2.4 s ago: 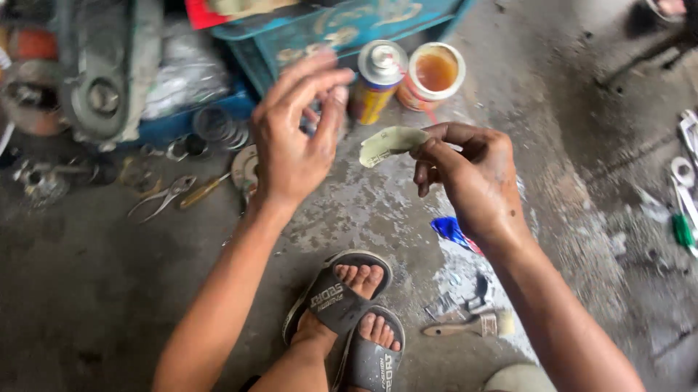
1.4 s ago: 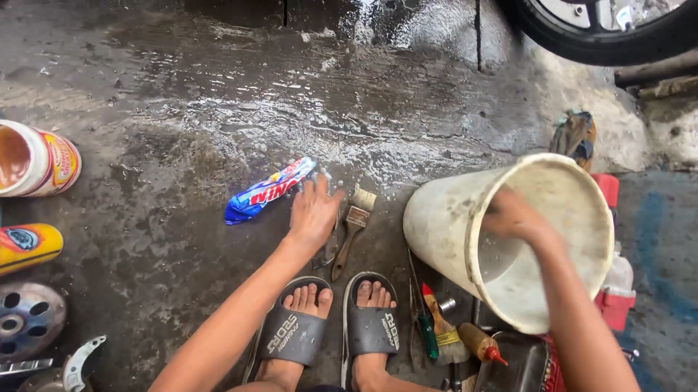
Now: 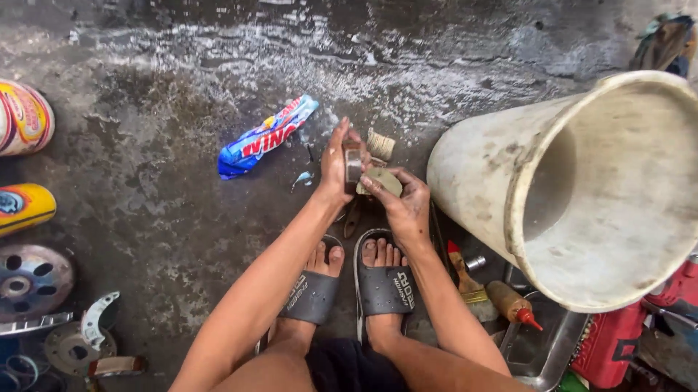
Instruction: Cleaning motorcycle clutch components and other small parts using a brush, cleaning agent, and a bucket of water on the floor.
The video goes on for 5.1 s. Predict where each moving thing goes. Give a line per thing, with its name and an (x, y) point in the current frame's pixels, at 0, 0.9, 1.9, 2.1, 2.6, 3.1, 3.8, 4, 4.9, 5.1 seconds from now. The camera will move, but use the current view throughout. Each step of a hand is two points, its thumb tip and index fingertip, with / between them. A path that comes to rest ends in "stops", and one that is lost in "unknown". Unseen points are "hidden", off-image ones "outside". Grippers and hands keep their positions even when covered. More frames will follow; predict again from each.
grey-green sandpaper piece: (381, 182) (374, 174) (368, 166) (365, 168) (369, 175) (362, 172) (373, 193) (366, 183) (361, 202) (370, 208)
curved metal clutch shoe: (352, 170) (355, 171) (361, 154) (359, 154) (363, 156) (358, 158) (356, 169) (349, 164) (346, 166) (353, 171)
left hand: (340, 112)/(361, 135) (330, 113)/(363, 131) (343, 120)/(361, 137) (343, 122)/(361, 140) (348, 121)/(365, 139) (346, 130)/(360, 132) (333, 119)/(367, 153) (318, 115)/(352, 145) (318, 116)/(346, 139) (323, 117)/(353, 146)
right hand: (361, 179)/(374, 169) (363, 160)/(373, 158) (356, 160)/(375, 173) (350, 164)/(371, 153) (351, 163)/(366, 149) (353, 158)/(365, 155) (356, 172)/(370, 154) (348, 179)/(360, 156) (355, 190)/(382, 197) (356, 187)/(388, 199)

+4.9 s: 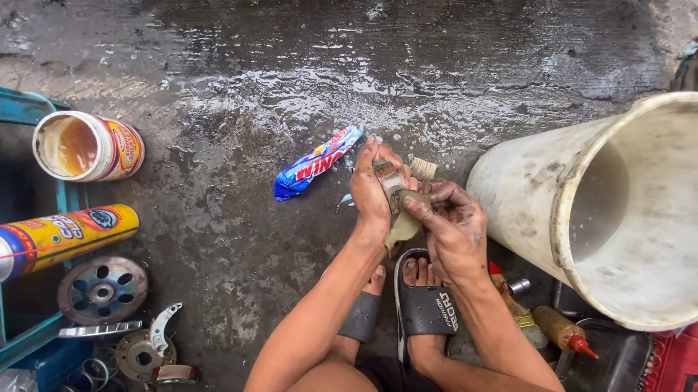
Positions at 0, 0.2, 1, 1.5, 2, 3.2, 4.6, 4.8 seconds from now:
right hand: (403, 205)/(427, 211) (404, 202)/(433, 213) (401, 198)/(432, 208) (404, 189)/(434, 205) (399, 193)/(425, 187) (403, 202)/(449, 134) (400, 194)/(455, 130) (402, 200)/(458, 130)

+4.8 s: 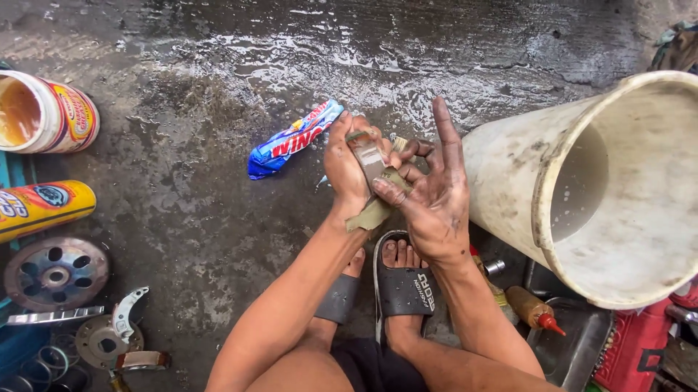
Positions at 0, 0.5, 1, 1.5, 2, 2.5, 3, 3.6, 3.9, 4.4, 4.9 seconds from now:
grey-green sandpaper piece: (378, 204) (385, 177) (384, 190) (373, 192) (372, 164) (370, 185) (377, 162) (379, 174) (380, 184) (379, 161) (348, 125)
curved metal clutch shoe: (369, 160) (380, 152) (382, 158) (374, 158) (374, 144) (365, 152) (377, 144) (368, 148) (373, 155) (379, 139) (355, 164)
left hand: (345, 115)/(365, 128) (365, 124)/(384, 142) (359, 116)/(377, 140) (359, 123)/(378, 140) (353, 112)/(365, 128) (346, 106)/(362, 122) (352, 114)/(383, 140) (357, 106)/(375, 135) (349, 107)/(366, 131) (342, 109)/(370, 129) (304, 88)/(329, 94)
right hand: (383, 179)/(443, 106) (397, 156)/(447, 105) (390, 173)/(455, 106) (390, 164)/(450, 104) (390, 162)/(450, 100) (383, 170)/(457, 98) (388, 155)/(451, 92) (392, 166)/(464, 98) (385, 178)/(458, 102) (380, 158)/(450, 88) (403, 140)/(445, 97)

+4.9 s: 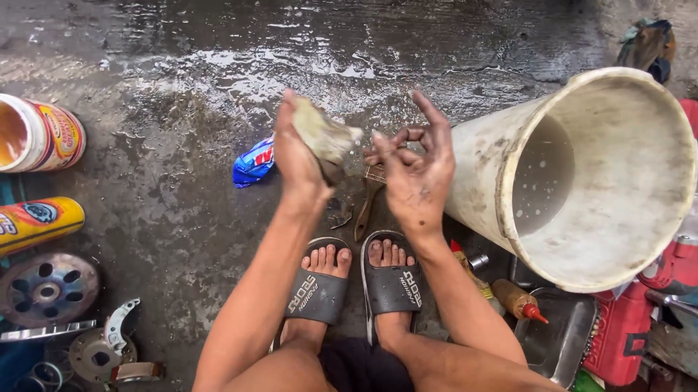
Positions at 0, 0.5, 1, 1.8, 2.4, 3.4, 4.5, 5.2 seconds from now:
grey-green sandpaper piece: (323, 133) (344, 138) (382, 133) (379, 141) (376, 149) (376, 149) hidden (376, 151)
curved metal clutch shoe: (330, 170) (336, 160) (365, 159) (353, 158) (529, 149) hidden (379, 160) (313, 149)
left hand: (276, 101)/(301, 105) (323, 103)/(345, 125) (390, 127)/(378, 121) (353, 130)/(359, 111) (579, 138)/(562, 91) (362, 90)/(386, 76) (342, 126)/(405, 142) (300, 112)/(325, 122)
right hand: (371, 144)/(408, 102) (542, 173)/(529, 166) (546, 137)/(552, 145) (375, 127)/(382, 124) (638, 136)/(547, 122) (477, 186)/(483, 178) (376, 193)/(365, 152) (362, 148)/(376, 141)

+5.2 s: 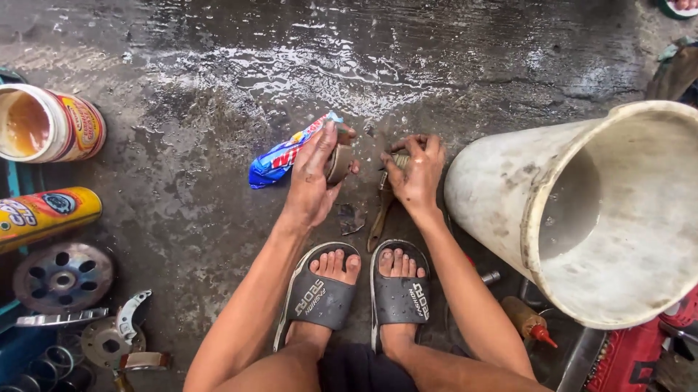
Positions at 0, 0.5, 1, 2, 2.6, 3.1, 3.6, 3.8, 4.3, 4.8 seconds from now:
grey-green sandpaper piece: (399, 161) (410, 166) (391, 199) (407, 187) (399, 194) (412, 181) (402, 214) (403, 195) (391, 213) (388, 199)
curved metal clutch shoe: (339, 162) (356, 172) (377, 180) (375, 191) (367, 187) (378, 195) (368, 193) (374, 193) (365, 188) (363, 180)
left hand: (329, 125)/(353, 134) (347, 138)/(371, 149) (355, 138)/(385, 162) (346, 146)/(370, 174) (342, 145)/(364, 172) (350, 147)/(375, 173) (340, 145)/(365, 172) (343, 147)/(369, 173) (340, 137)/(362, 168) (334, 136)/(359, 167)
right hand: (384, 156)/(399, 150) (409, 189)/(413, 186) (372, 219)/(403, 174) (378, 198)/(401, 209) (378, 194)/(414, 213) (381, 192)/(406, 206) (372, 214)/(402, 217) (374, 201)/(410, 210) (367, 211)/(406, 224) (374, 198)/(407, 211)

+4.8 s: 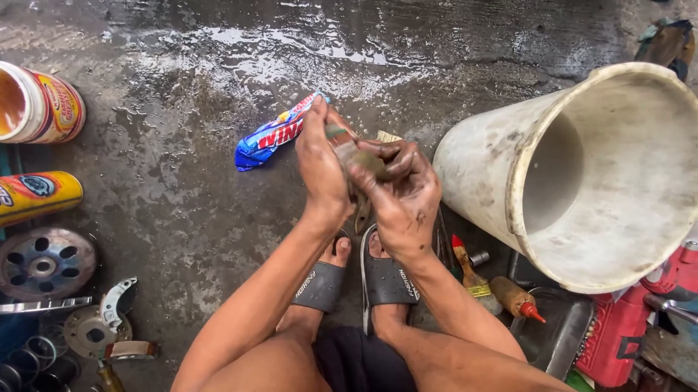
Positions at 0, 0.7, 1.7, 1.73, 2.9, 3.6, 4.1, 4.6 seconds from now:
grey-green sandpaper piece: (368, 166) (367, 164) (349, 173) (348, 169) (373, 155) (370, 156) (366, 168) (379, 173)
curved metal clutch shoe: (344, 149) (340, 148) (321, 150) (326, 148) (345, 159) (341, 153) (330, 151) (336, 151)
left hand: (313, 105)/(339, 136) (304, 99)/(329, 127) (294, 104)/(326, 136) (296, 103)/(328, 136) (315, 111)/(346, 142) (310, 113)/(339, 138) (295, 103)/(326, 129) (304, 105)/(337, 141)
right hand: (354, 166)/(387, 178) (352, 166)/(388, 181) (331, 175)/(370, 188) (333, 170)/(373, 184) (339, 170)/(367, 182) (345, 183)/(361, 163) (338, 191)/(349, 157) (347, 168)/(353, 156)

